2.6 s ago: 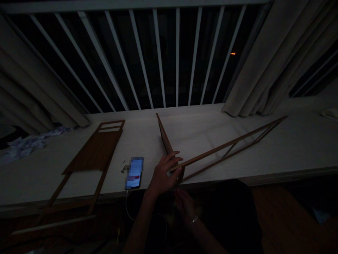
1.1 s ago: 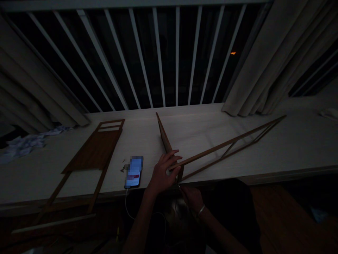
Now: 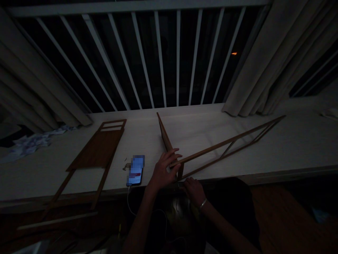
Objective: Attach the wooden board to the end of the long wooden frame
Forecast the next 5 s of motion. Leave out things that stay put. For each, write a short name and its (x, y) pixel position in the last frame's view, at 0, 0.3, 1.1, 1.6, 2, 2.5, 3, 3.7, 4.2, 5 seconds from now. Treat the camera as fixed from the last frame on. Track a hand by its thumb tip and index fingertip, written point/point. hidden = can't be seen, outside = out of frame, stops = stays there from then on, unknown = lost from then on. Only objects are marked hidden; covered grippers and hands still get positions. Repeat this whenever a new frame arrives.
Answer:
right hand: (183, 187)/(184, 186) (183, 187)/(185, 184) (183, 186)/(183, 178) (182, 189)/(177, 185) (181, 188)/(176, 185) (177, 188)/(177, 185) stops

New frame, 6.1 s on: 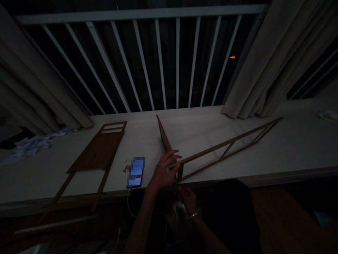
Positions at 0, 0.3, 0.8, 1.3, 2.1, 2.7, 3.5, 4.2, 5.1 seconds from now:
right hand: (181, 188)/(181, 192) (181, 188)/(179, 192) (182, 188)/(180, 188) (182, 188)/(181, 187) (179, 191)/(175, 187) stops

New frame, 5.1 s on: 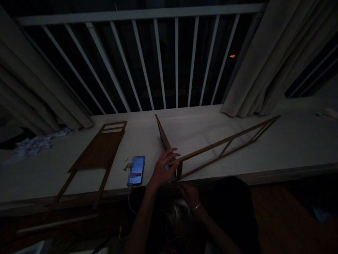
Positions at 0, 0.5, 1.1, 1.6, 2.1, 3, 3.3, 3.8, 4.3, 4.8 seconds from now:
right hand: (180, 188)/(177, 186) (179, 186)/(181, 185) (179, 185)/(185, 182) (181, 184)/(184, 178) (179, 184)/(183, 178) (180, 184)/(185, 178) (180, 185)/(181, 181) (180, 186)/(176, 185) (180, 186)/(177, 183) (180, 186)/(178, 183)

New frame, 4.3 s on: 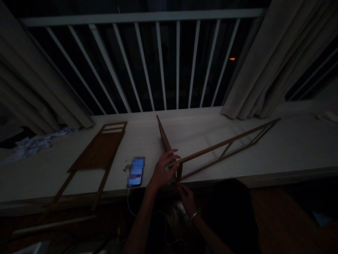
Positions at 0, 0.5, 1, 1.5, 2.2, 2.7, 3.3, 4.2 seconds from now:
small metal hex key: (177, 184) (176, 183) (176, 182) (175, 183) (175, 190) (178, 192) (180, 185) (181, 184)
right hand: (180, 188)/(177, 185) (180, 188)/(178, 184) (178, 188)/(178, 188) (178, 188)/(178, 187) (178, 189)/(177, 189) (182, 192)/(177, 187) (184, 191)/(180, 187) (182, 188)/(184, 185)

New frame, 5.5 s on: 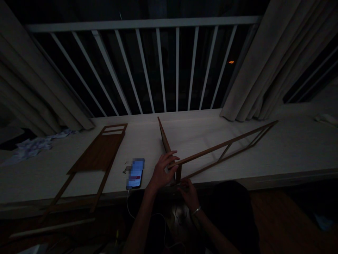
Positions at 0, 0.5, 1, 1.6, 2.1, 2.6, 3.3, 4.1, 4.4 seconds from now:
small metal hex key: (179, 186) (178, 187) (175, 189) (174, 191) (175, 189) (175, 188) (176, 188) (179, 186) (180, 186)
right hand: (180, 189)/(182, 182) (181, 192)/(177, 188) (179, 192)/(175, 188) (178, 190)/(177, 188) (177, 190)/(178, 189) (177, 191)/(177, 190) (177, 190)/(178, 191) (181, 190)/(181, 188) (181, 189)/(182, 189)

